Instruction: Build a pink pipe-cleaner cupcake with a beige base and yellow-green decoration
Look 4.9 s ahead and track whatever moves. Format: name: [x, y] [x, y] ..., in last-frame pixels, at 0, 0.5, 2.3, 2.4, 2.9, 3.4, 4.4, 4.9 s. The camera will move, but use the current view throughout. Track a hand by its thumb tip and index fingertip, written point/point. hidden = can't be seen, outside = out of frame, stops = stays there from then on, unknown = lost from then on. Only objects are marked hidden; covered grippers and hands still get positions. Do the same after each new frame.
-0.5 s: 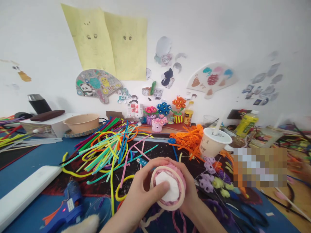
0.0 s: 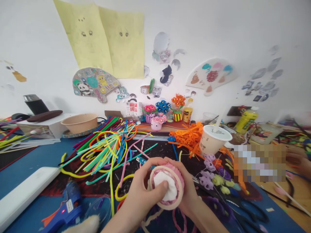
left hand: [172, 182]/[167, 166] [174, 185]/[168, 165] [175, 184]/[170, 167] [176, 186]/[170, 167] [172, 186]/[166, 169] [172, 183]/[165, 169] [168, 173]/[167, 169] [166, 175]/[168, 169]

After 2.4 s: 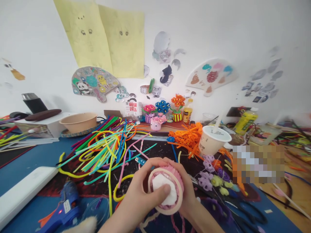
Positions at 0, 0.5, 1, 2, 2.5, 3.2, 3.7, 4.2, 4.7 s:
pink pipe-cleaner cupcake cup with white filling: [166, 190] [163, 189] [162, 188] [166, 192] [167, 191] [167, 186] [167, 168] [169, 162] [165, 169]
left hand: [174, 187]/[168, 168] [170, 187]/[164, 170] [170, 184]/[163, 170] [166, 174]/[165, 170] [164, 177]/[166, 170] [164, 180]/[167, 167] [149, 179]/[152, 177] [144, 204]/[150, 195] [150, 173]/[158, 163]

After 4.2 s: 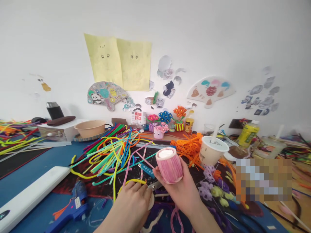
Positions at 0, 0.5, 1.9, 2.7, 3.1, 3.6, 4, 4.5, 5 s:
pink pipe-cleaner cupcake cup with white filling: [170, 166] [166, 172] [170, 179] [169, 179] [169, 180] [170, 181] [171, 177] [172, 172] [177, 178]
beige coiled pipe-cleaner disc: [150, 201] [150, 201] hidden hidden hidden hidden [146, 203] [146, 189] [166, 177]
left hand: [146, 207]/[152, 200] [153, 174]/[160, 165] [165, 183]/[171, 175] [163, 185]/[169, 176] [163, 183]/[170, 178] [161, 179]/[171, 175] [145, 194]/[147, 186] [144, 178]/[142, 183] [163, 165]/[161, 164]
right hand: [177, 157]/[169, 159] [171, 159]/[160, 159] [174, 164]/[169, 166] [176, 163]/[169, 165] [175, 163]/[169, 166] [174, 162]/[169, 163] unknown

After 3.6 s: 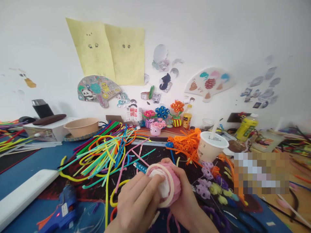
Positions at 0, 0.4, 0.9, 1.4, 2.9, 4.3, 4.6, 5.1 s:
pink pipe-cleaner cupcake cup with white filling: [164, 184] [166, 179] [167, 174] [172, 180] [175, 178] [157, 172] stops
beige coiled pipe-cleaner disc: hidden [142, 204] [139, 192] [162, 180] [171, 186] [158, 179] stops
left hand: [154, 184]/[165, 179] [139, 196]/[142, 187] [137, 182]/[135, 186] [157, 168]/[155, 166] [155, 174]/[153, 180] [152, 166]/[153, 158] [156, 168]/[156, 158] [155, 167]/[156, 156]

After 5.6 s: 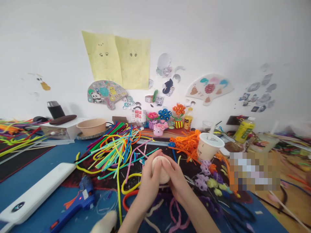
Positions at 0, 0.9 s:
pink pipe-cleaner cupcake cup with white filling: [162, 168] [154, 178]
beige coiled pipe-cleaner disc: [162, 170] [154, 181]
left hand: [160, 160]/[161, 152] [151, 170]/[157, 160]
right hand: [162, 160]/[159, 156] [154, 172]/[151, 165]

